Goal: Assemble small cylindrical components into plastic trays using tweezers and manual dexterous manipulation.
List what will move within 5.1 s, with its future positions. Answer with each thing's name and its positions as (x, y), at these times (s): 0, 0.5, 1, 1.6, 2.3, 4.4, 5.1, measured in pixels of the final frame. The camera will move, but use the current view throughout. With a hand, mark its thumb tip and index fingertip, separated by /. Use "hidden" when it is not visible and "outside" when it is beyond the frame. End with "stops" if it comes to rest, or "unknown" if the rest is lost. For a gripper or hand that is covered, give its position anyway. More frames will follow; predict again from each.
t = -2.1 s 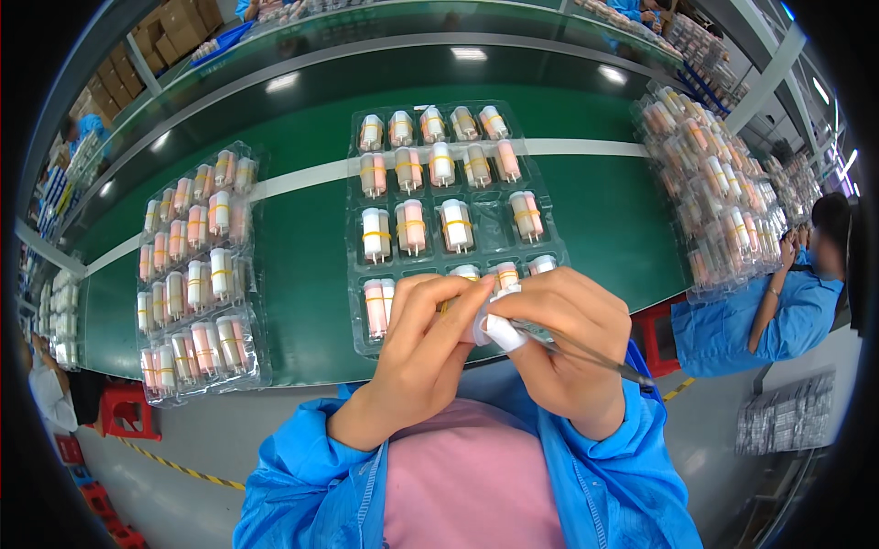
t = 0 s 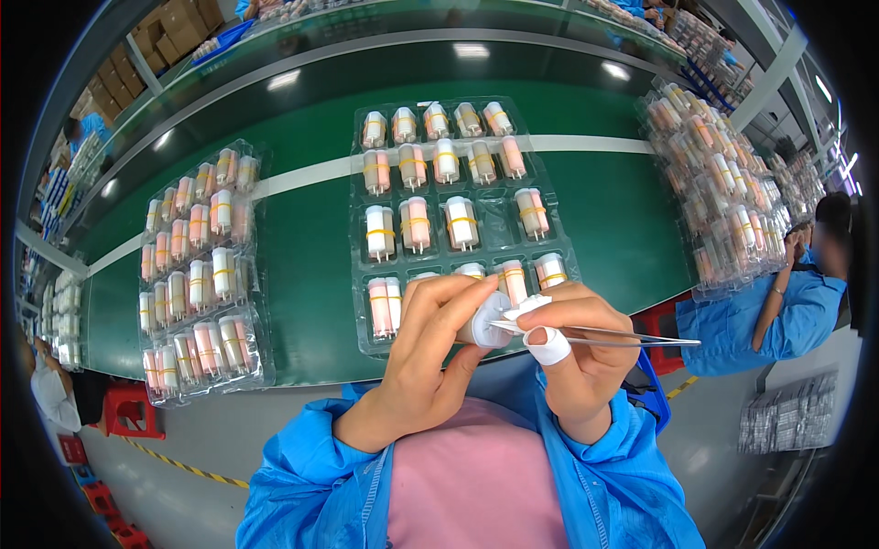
rubber-banded cylinder bundle with pale cap: (483, 320) (484, 316) (482, 317) (484, 315) (479, 330) (470, 329) (464, 339)
left hand: (483, 348)/(492, 279) (484, 346)/(488, 276) (481, 347)/(485, 277) (473, 340)/(487, 277) (488, 355)/(485, 294) (466, 336)/(483, 294) (475, 363)/(479, 297)
right hand: (521, 332)/(528, 314) (513, 334)/(521, 313) (511, 336)/(516, 315) (519, 325)/(522, 309) (527, 329)/(536, 306) (498, 326)/(497, 308) (525, 338)/(533, 311)

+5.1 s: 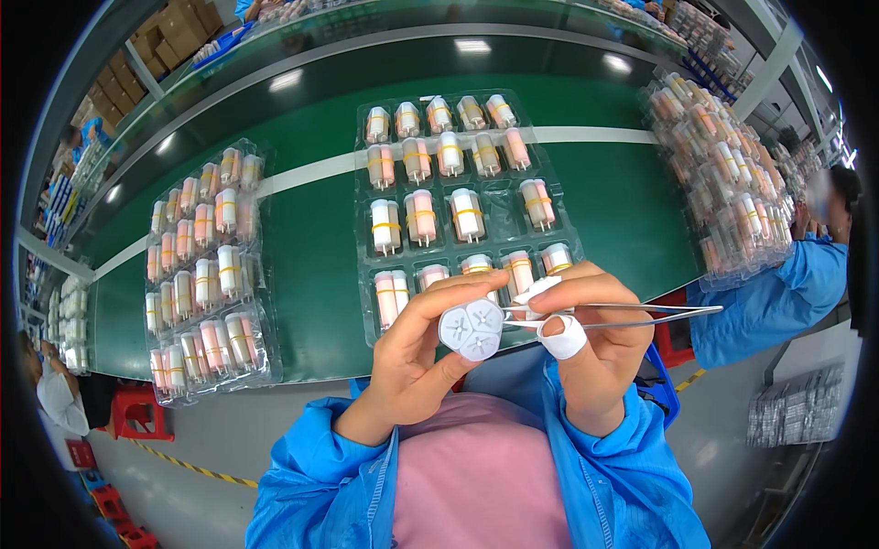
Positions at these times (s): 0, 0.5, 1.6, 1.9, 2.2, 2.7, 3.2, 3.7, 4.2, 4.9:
metal tweezers: (614, 314) (610, 331) (594, 330) (590, 331) (587, 332) (588, 334) (589, 306) (596, 303) (594, 319) (596, 319)
rubber-banded cylinder bundle with pale cap: (471, 329) (470, 331) (474, 317) (474, 319) (474, 317) (477, 313) (469, 308) (468, 316) (474, 323) (475, 325)
left hand: (482, 354)/(485, 286) (486, 355)/(487, 289) (477, 337)/(477, 276) (475, 335)/(482, 278) (475, 338)/(483, 275) (475, 334)/(486, 273) (467, 327)/(480, 270) (474, 335)/(472, 273) (472, 336)/(480, 278) (471, 335)/(481, 281)
right hand: (532, 327)/(540, 299) (521, 347)/(527, 316) (507, 335)/(514, 304) (503, 335)/(508, 309) (499, 335)/(504, 309) (499, 327)/(502, 310) (495, 316)/(494, 297) (532, 305)/(537, 265) (514, 321)/(518, 295) (516, 318)/(522, 299)

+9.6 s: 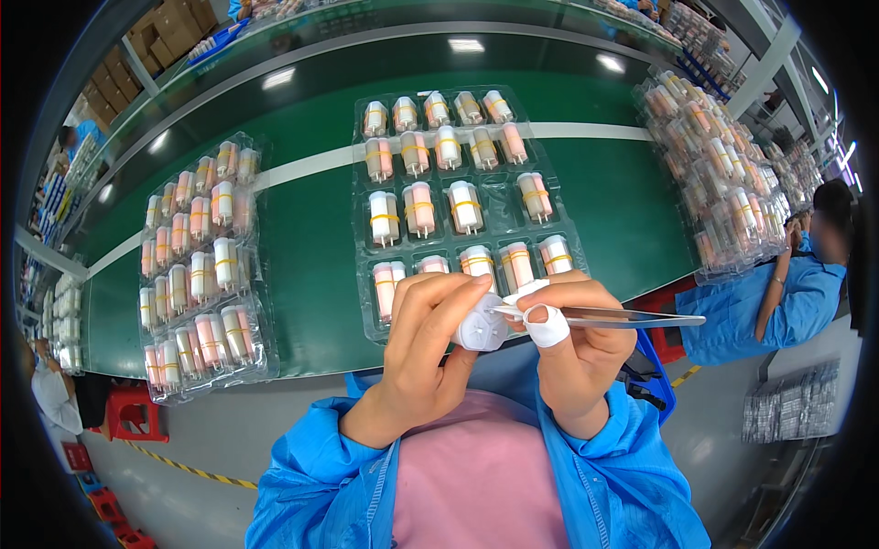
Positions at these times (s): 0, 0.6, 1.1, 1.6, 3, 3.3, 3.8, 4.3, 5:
metal tweezers: (602, 318) (598, 332) (599, 305) (594, 334) (598, 286) (598, 290) (598, 295) (590, 282) (582, 335)
rubber-banded cylinder bundle with pale cap: (479, 323) (477, 322) (478, 317) (471, 323) (466, 318) (462, 318) (452, 315) (464, 315) (469, 326)
left hand: (477, 333)/(486, 277) (475, 329)/(485, 274) (455, 320)/(485, 276) (471, 332)/(475, 278) (467, 331)/(471, 276) (472, 338)/(467, 271) (471, 358)/(465, 276) (481, 335)/(466, 270) (466, 335)/(476, 288)
right hand: (521, 316)/(526, 299) (514, 321)/(521, 302) (504, 305)/(508, 292) (508, 326)/(513, 304) (522, 304)/(523, 288) (520, 303)/(523, 286) (527, 302)/(529, 277) (539, 287)/(540, 251) (507, 345)/(514, 316)

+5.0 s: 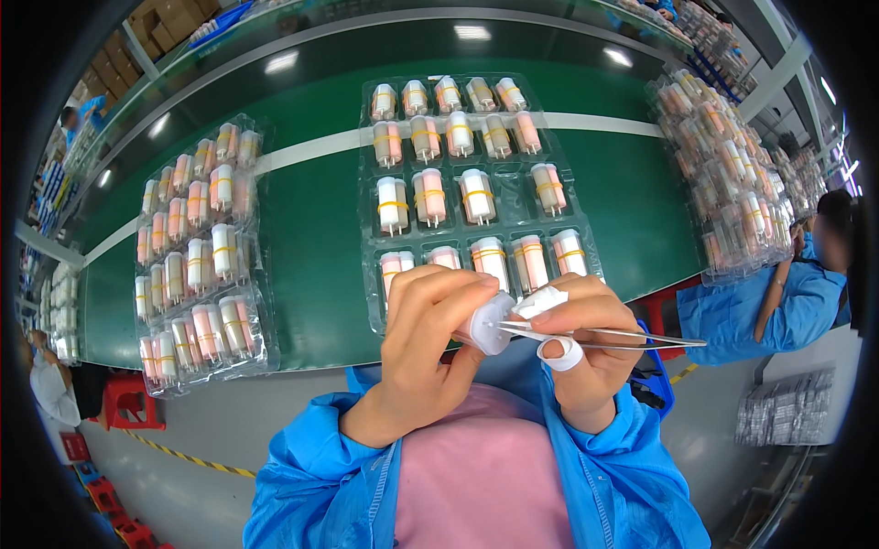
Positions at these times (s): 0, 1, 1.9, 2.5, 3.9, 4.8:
metal tweezers: (604, 338) (603, 331) (598, 340) (600, 315) (614, 303) (647, 477)
rubber-banded cylinder bundle with pale cap: (485, 324) (483, 319) (481, 317) (475, 319) (476, 325) (497, 294)
left hand: (479, 332)/(495, 285) (478, 327)/(490, 289) (477, 325)/(486, 285) (472, 327)/(482, 285) (503, 353)/(488, 291) (505, 322)/(509, 264)
right hand: (527, 346)/(536, 316) (532, 335)/(541, 312) (508, 332)/(517, 310) (513, 319)/(515, 298) (545, 317)/(552, 298) (557, 472)/(597, 414)

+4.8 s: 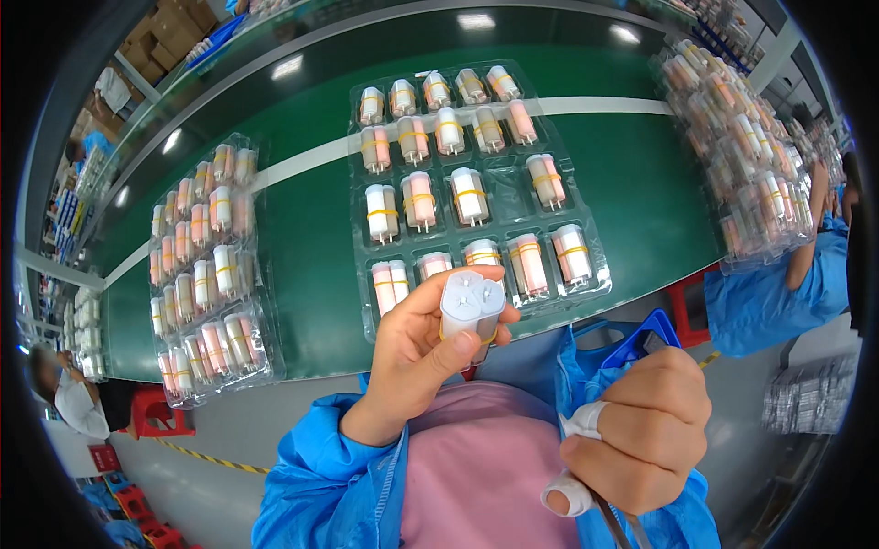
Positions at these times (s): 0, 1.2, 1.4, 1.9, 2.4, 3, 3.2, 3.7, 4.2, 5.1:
metal tweezers: (614, 519) (634, 234) (639, 235) (661, 244) (664, 247) (553, 317) (556, 312) (555, 315) (557, 314) (564, 348)
rubber-banded cylinder bundle with pale cap: (470, 310) hidden hidden hidden (494, 186) stops
rubber-banded cylinder bundle with pale cap: (547, 181) (547, 181) (557, 186) (570, 208) (430, 281) (429, 311) (435, 320) (437, 324) (438, 328) (444, 327)
left hand: (480, 338)/(492, 272) (529, 193)/(514, 149) (559, 198)/(551, 160) (573, 218)/(560, 166) (452, 316)/(430, 244) (443, 345)/(439, 264) (447, 355)/(449, 270) (448, 364)/(455, 273) (448, 369)/(459, 278) (451, 360)/(459, 279)
right hand: (517, 502)/(568, 446) (608, 228)/(607, 217) (612, 227)/(610, 219) (639, 233)/(634, 234) (637, 240)/(641, 222) (471, 333)/(478, 297) (474, 330)/(477, 295) (473, 334)/(473, 302) (478, 330)/(479, 301) (476, 333)/(465, 314)

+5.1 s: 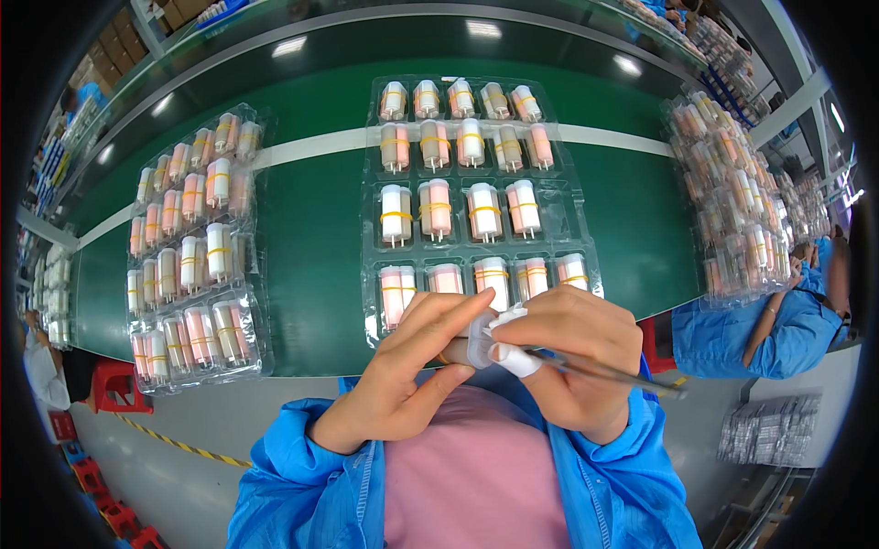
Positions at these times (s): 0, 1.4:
right hand: (507, 348)/(503, 330) (510, 365)/(521, 338)

